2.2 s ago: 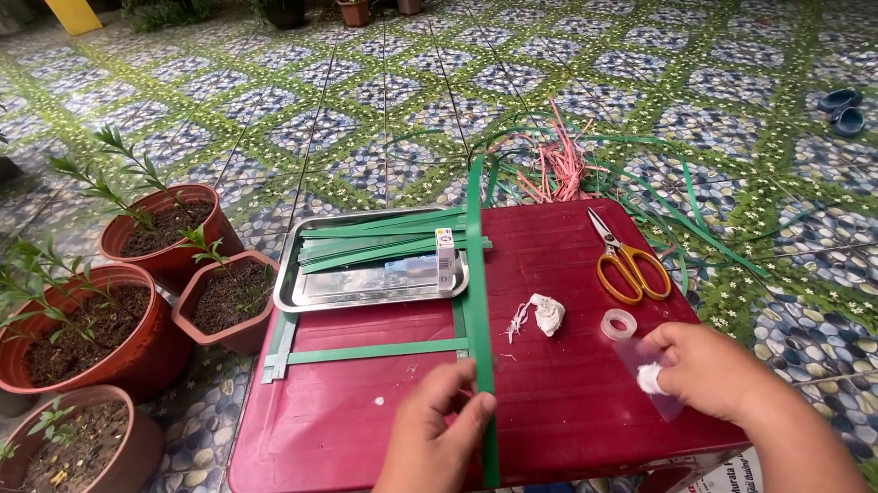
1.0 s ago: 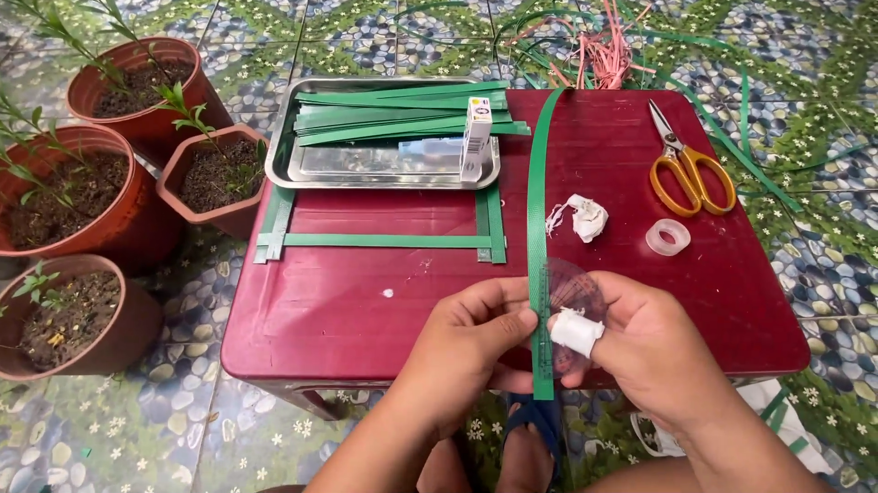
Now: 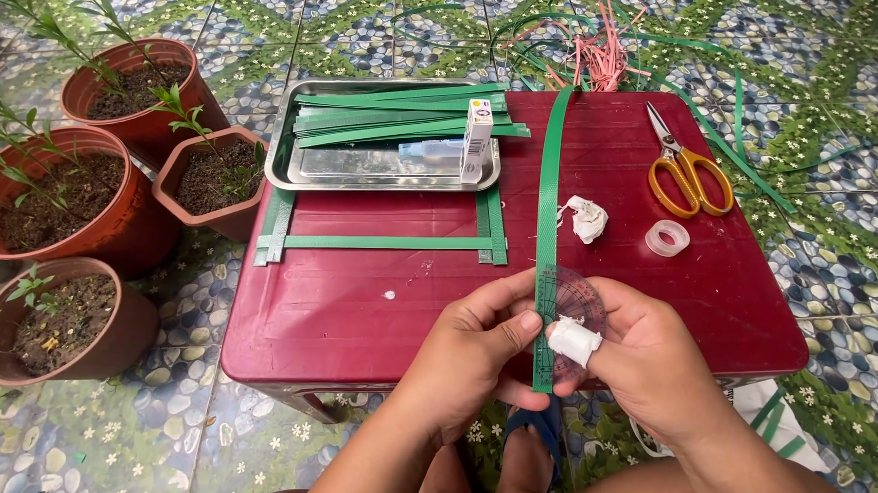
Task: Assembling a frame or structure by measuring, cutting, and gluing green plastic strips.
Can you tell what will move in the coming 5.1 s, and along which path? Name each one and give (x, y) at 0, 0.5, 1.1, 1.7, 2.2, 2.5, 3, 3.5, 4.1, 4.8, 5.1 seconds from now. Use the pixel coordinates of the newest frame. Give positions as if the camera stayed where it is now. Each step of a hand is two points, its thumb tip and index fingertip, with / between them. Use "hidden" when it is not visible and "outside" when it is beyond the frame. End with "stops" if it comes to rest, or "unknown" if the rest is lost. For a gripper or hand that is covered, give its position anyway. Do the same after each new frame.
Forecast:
long green plastic strip: (546, 236) (543, 234) (542, 232) (544, 234) (542, 234) (540, 234) (541, 234) (568, 241) (572, 244) stops
clear plastic protractor: (569, 322) (567, 326) (566, 325) (566, 326) (562, 327) (561, 327) (561, 326) (578, 345) (583, 353) stops
left hand: (539, 318)/(550, 275) (537, 318)/(549, 274) (536, 315)/(547, 273) (535, 318)/(546, 273) (533, 322)/(544, 274) (533, 320)/(548, 272) (542, 323)/(545, 267) (561, 328)/(571, 281) (566, 339)/(572, 287) (560, 345)/(569, 289) (561, 344)/(568, 289)
right hand: (548, 335)/(536, 306) (543, 336)/(530, 301) (540, 334)/(529, 300) (538, 335)/(527, 298) (538, 336)/(529, 298) (536, 342)/(525, 299) (533, 339)/(523, 292) (576, 325)/(557, 298) (559, 329)/(555, 328) (566, 327)/(548, 319) (566, 326)/(551, 323)

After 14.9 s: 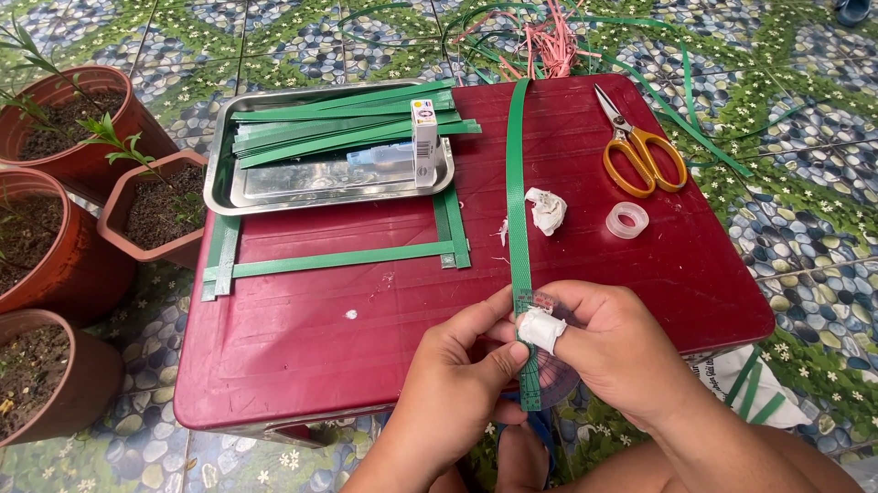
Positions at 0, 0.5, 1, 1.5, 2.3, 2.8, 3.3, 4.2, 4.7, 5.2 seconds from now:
long green plastic strip: (519, 242) (517, 243) (518, 242) (518, 243) (519, 242) (518, 243) (519, 244) (517, 244) (517, 244) (498, 244)
clear plastic protractor: (549, 349) (549, 350) (549, 349) (548, 350) (549, 349) (548, 350) (548, 350) (546, 350) (545, 350) (526, 360)
left hand: (530, 349)/(524, 289) (527, 347)/(520, 292) (529, 347)/(527, 287) (529, 349)/(527, 288) (528, 348)/(522, 289) (527, 348)/(525, 288) (527, 349)/(522, 289) (524, 349)/(525, 286) (523, 350)/(522, 287) (493, 319)/(520, 294)
right hand: (521, 324)/(516, 333) (528, 327)/(516, 332) (527, 322)/(521, 333) (525, 327)/(514, 329) (522, 325)/(516, 331) (521, 326)/(516, 331) (524, 325)/(512, 328) (522, 326)/(520, 338) (521, 326)/(513, 333) (507, 339)/(494, 337)

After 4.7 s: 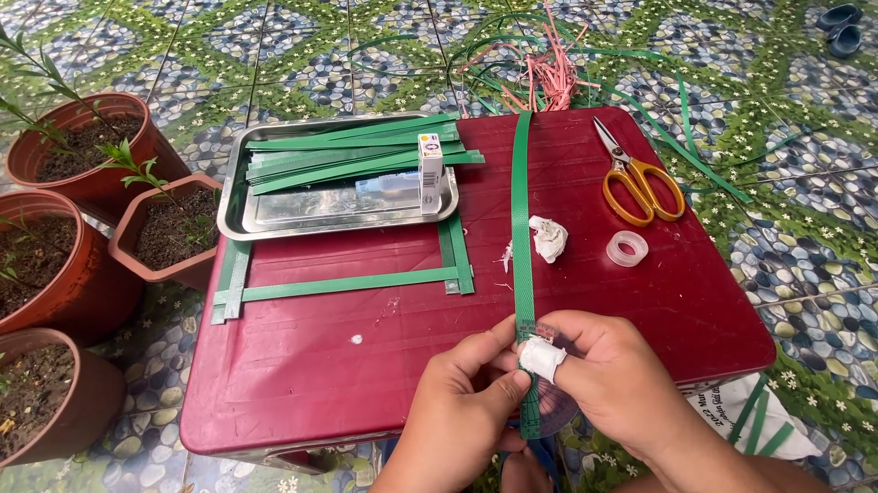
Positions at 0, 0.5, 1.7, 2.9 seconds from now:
long green plastic strip: (521, 274) (502, 273) (489, 275) (547, 274)
clear plastic protractor: (549, 379) (531, 390) (520, 394) (557, 326)
left hand: (527, 379)/(526, 316) (498, 349)/(524, 323) (495, 357)/(518, 331) (516, 377)/(551, 377)
right hand: (525, 355)/(517, 362) (511, 368)/(498, 366) (510, 384)/(498, 375) (548, 301)/(542, 279)

